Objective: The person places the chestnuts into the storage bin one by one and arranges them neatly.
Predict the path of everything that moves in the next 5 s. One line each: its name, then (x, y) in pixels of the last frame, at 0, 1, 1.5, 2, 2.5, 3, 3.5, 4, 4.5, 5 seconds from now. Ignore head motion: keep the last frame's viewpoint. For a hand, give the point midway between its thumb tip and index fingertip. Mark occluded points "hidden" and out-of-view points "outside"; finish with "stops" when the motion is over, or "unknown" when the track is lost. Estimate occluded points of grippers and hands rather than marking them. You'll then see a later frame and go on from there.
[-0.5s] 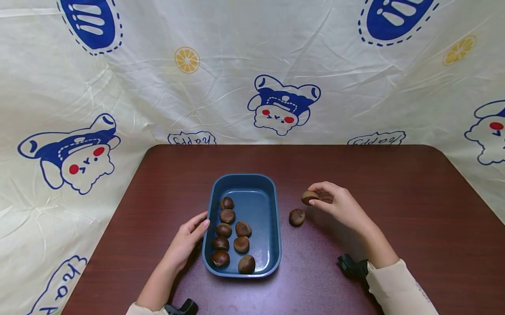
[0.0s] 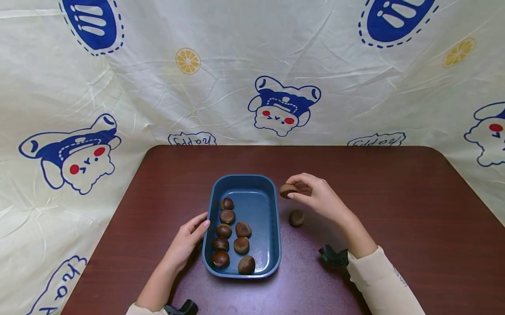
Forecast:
brown chestnut: (288, 191) (243, 205) (244, 213) stops
right hand: (295, 189) (248, 203) (249, 210) (249, 211) (248, 204) (259, 197) (283, 193) (297, 204) (301, 217) (304, 217)

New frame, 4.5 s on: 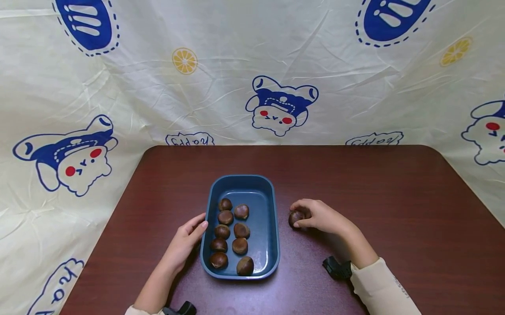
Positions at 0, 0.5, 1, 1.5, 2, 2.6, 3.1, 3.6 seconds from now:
brown chestnut: (296, 219) (297, 220) (296, 210) (287, 195) (265, 188) (242, 191) (241, 199) (242, 204)
right hand: (300, 217) (302, 217) (302, 206) (295, 193) (272, 186) (249, 188) (247, 195) (247, 199)

